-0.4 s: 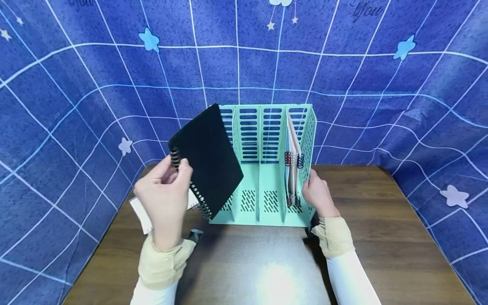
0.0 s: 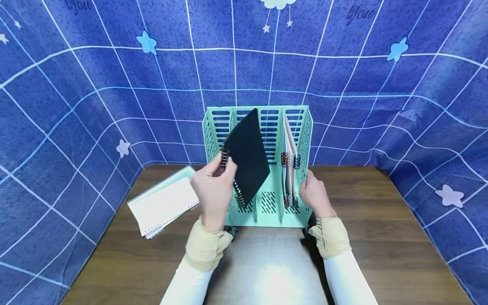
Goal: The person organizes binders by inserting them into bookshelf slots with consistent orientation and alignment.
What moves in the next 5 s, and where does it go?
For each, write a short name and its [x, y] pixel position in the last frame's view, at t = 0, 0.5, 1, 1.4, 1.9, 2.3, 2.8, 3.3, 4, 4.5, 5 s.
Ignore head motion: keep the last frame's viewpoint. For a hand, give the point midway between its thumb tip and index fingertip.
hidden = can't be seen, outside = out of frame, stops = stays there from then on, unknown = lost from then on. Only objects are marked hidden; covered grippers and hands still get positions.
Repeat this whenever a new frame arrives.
black spiral notebook: [246, 157] [262, 159] [265, 159] [262, 156] [260, 154] [261, 152] [261, 153] [260, 159] stops
left hand: [223, 155] [246, 155] [250, 158] [251, 158] [251, 163] [252, 165] [252, 161] [246, 159] [176, 158] [186, 194] [188, 207]

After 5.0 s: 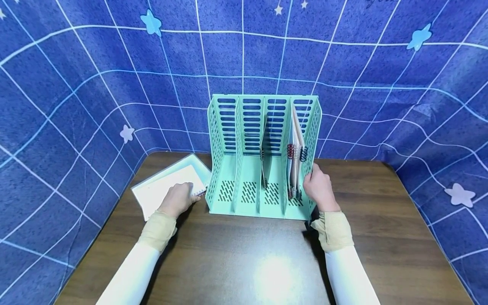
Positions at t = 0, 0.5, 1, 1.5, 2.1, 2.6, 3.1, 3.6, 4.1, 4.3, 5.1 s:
pale purple binder notebook: [167, 188] [168, 193] [170, 194] [170, 196] [178, 173] [180, 174] [198, 162] [226, 159] [261, 160] [271, 161] [285, 159]
left hand: [191, 196] [191, 194] [188, 195] [184, 187] [168, 171] [162, 163] [169, 156] [199, 149] [237, 146] [245, 142] [264, 155]

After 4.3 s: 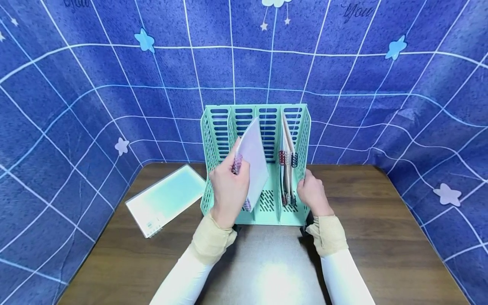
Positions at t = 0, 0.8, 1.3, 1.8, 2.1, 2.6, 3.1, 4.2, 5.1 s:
pale purple binder notebook: [253, 163] [265, 162] [267, 159] [269, 156] [270, 156] [270, 155] [269, 155] [260, 159] [262, 159]
left hand: [236, 149] [256, 161] [261, 156] [262, 152] [263, 152] [264, 153] [261, 157] [254, 174] [254, 173]

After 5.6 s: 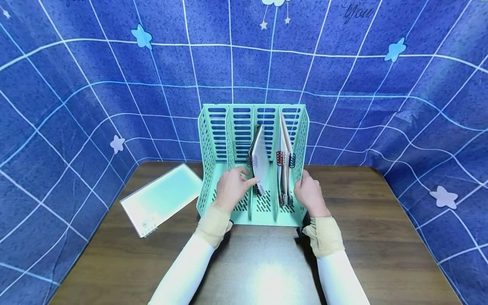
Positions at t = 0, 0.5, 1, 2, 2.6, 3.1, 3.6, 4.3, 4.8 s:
light blue 'freedom' binder notebook: [162, 199] [162, 199] [162, 199] [161, 199] [155, 201] [167, 172] [163, 159] [161, 170] [164, 168]
left hand: [249, 177] [215, 157] [188, 169] [193, 193] [183, 187] [163, 170] [146, 158] [139, 154] [132, 150]

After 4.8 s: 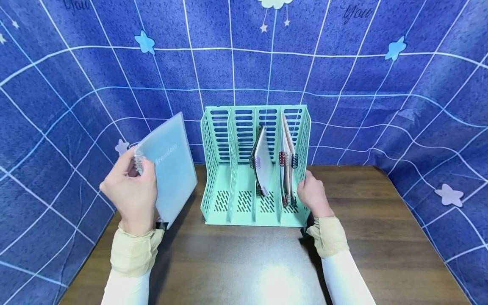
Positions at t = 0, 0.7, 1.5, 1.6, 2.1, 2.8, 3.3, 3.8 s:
light blue 'freedom' binder notebook: [168, 169] [185, 171] [253, 181] [256, 181] [260, 171] [266, 160] [269, 154] [266, 149]
left hand: [136, 153] [142, 157] [226, 158] [229, 156] [236, 150] [251, 152] [258, 153] [257, 149]

